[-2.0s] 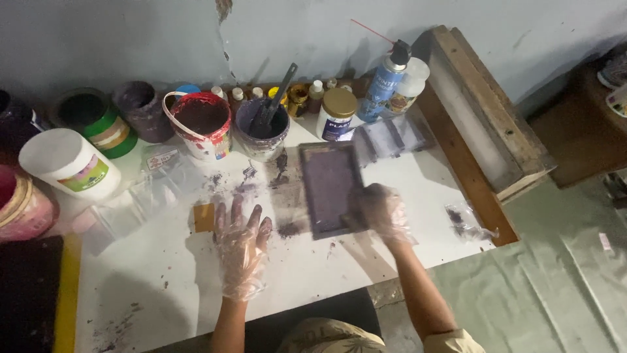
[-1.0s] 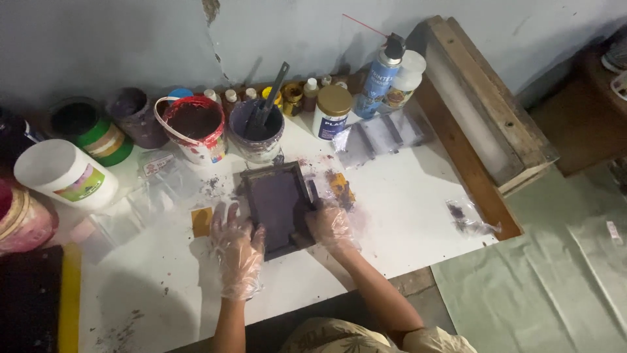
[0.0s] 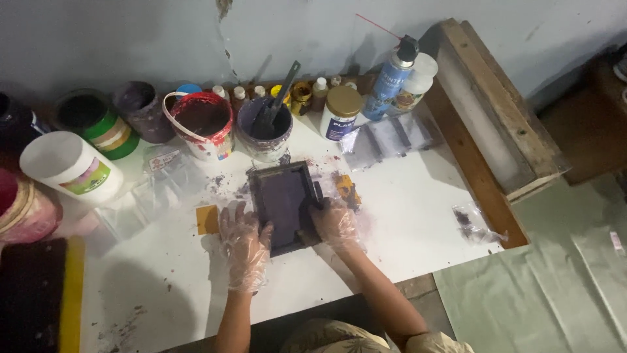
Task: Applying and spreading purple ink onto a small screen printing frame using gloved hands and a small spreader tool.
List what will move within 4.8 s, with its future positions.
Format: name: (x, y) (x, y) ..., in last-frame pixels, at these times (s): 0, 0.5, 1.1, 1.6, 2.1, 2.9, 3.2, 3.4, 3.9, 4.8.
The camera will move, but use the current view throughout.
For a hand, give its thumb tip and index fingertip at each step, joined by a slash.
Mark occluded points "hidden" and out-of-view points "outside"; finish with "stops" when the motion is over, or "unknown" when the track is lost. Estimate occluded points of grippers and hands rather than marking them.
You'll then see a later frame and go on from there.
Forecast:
small ink-covered spreader: hidden (303, 237) (304, 230) (299, 200) (307, 236) (293, 195) (294, 219) (301, 218) (292, 206) (298, 216)
left hand: (272, 224)/(256, 214) (267, 226)/(240, 209) (300, 249)/(263, 211) (299, 247)/(265, 213) (295, 248)/(267, 215) (299, 247)/(266, 213) stops
right hand: (310, 206)/(315, 207) (307, 216)/(315, 211) (302, 234)/(299, 228) (301, 207)/(296, 199) (293, 232)/(292, 230) (285, 198)/(286, 190) (297, 232)/(282, 227) (295, 220)/(296, 222) (296, 198)/(298, 195) (268, 219)/(267, 219)

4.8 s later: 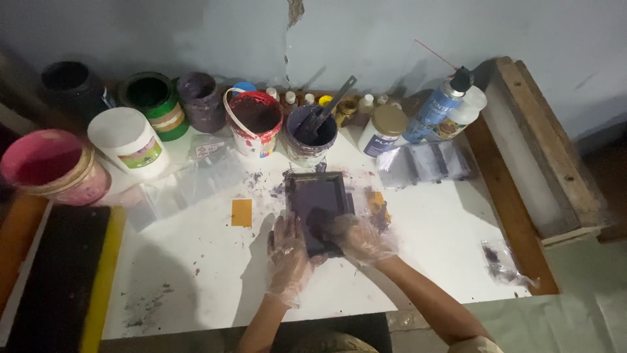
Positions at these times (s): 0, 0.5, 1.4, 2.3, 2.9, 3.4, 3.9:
small ink-covered spreader: (330, 228) (330, 190) (331, 189) (330, 239) (331, 210) (342, 219) (341, 215)
right hand: (302, 226)/(300, 226) (331, 193)/(323, 189) (310, 207)/(317, 208) (333, 225)/(337, 229) (348, 203)/(353, 198) (338, 221)/(338, 226) (352, 211)/(341, 212)

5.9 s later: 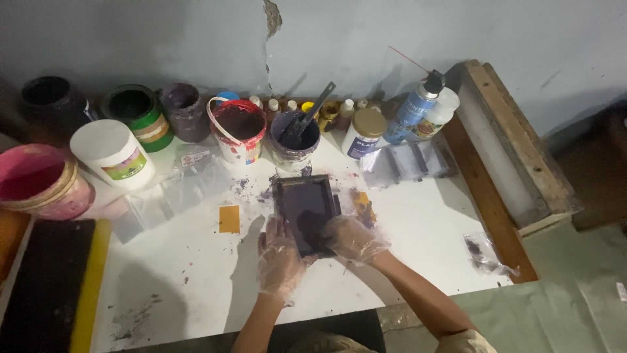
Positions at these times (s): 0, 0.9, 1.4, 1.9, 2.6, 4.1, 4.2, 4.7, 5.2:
small ink-covered spreader: (326, 234) (315, 231) (300, 198) (312, 211) (318, 225) (324, 208) (322, 194) (328, 214) (336, 215)
right hand: (326, 244)/(320, 239) (321, 232)/(326, 230) (301, 200)/(293, 200) (307, 224)/(301, 215) (316, 234)/(317, 235) (324, 215)/(318, 214) (320, 200)/(314, 198) (326, 222)/(321, 214) (330, 219)/(324, 216)

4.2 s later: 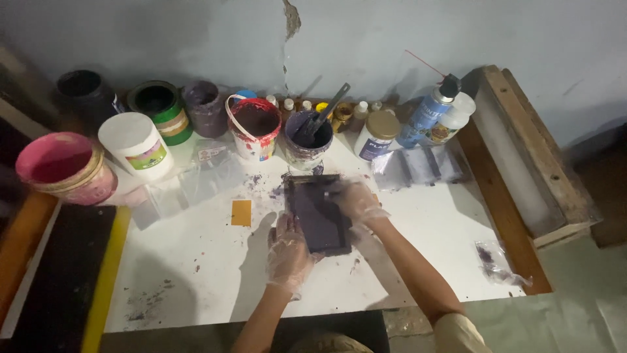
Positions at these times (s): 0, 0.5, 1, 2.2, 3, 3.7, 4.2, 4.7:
small ink-covered spreader: (332, 191) (337, 211) (346, 211) (343, 231) (322, 211) (331, 185) (325, 214) (330, 240)
right hand: (330, 197)/(324, 194) (335, 219)/(330, 211) (339, 215)/(333, 213) (344, 240)/(340, 240) (321, 210)/(324, 217) (318, 190)/(319, 188) (323, 218)/(321, 215) (330, 248)/(330, 239)

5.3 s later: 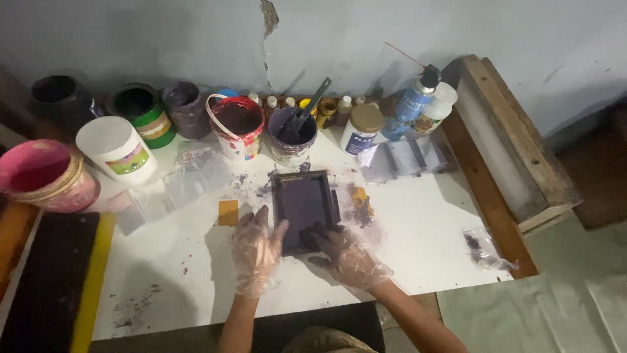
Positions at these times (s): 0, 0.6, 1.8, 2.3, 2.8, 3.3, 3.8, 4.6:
small screen printing frame with purple ink: (305, 213) (306, 212) (304, 210) (304, 205) (269, 205) (270, 210) stops
left hand: (287, 223)/(266, 207) (296, 242)/(273, 250) (284, 245)/(275, 249) (284, 231)/(273, 244) (251, 234)/(236, 243) (252, 233)/(239, 246) (251, 233)/(243, 247) (264, 235)/(224, 227)
right hand: (304, 262)/(307, 238) (348, 220)/(349, 210) (353, 224)/(347, 216) (352, 223)/(345, 216) (357, 221)/(353, 209) (335, 219)/(327, 215) (301, 250)/(300, 241) (312, 237)/(310, 236)

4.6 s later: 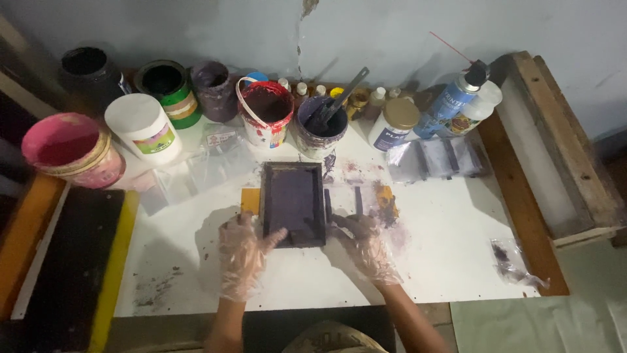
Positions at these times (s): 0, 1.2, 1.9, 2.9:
small ink-covered spreader: (302, 235) (308, 213) (295, 198) (295, 203)
left hand: (287, 227)/(246, 215) (313, 244)/(265, 208) (312, 246)/(265, 208) (314, 237)/(264, 207)
right hand: (335, 233)/(333, 232) (305, 221)/(307, 221) (293, 199)/(301, 192) (316, 196)/(331, 214)

